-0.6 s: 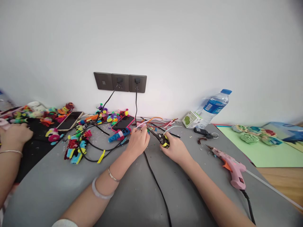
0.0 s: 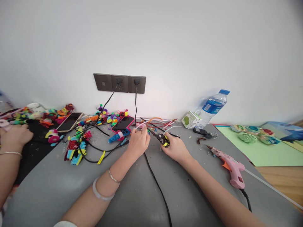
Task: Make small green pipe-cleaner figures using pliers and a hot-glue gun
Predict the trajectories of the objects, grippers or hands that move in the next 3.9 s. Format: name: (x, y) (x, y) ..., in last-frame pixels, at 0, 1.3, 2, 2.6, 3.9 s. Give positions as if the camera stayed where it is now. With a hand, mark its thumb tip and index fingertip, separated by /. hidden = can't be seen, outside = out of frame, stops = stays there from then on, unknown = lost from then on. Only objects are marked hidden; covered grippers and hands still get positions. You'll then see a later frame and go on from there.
yellow and black pliers: (164, 140) (166, 141) (169, 136) (166, 136) (186, 136)
small green pipe-cleaner figure: (148, 131) (148, 130) (143, 128) (140, 129) (139, 129)
left hand: (147, 133)/(148, 129) (147, 133)/(149, 129) (143, 132)/(146, 132) (150, 131)/(141, 133) (150, 132)/(139, 133)
right hand: (162, 144)/(163, 141) (165, 145)/(166, 142) (168, 139)/(168, 129) (165, 142)/(163, 132) (186, 136)/(172, 135)

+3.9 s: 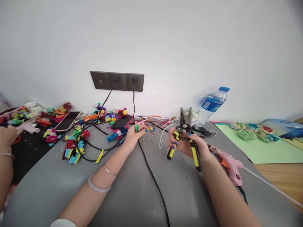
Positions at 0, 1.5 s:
yellow and black pliers: (184, 134) (165, 152)
right hand: (184, 135)/(170, 134) (165, 150)/(158, 157)

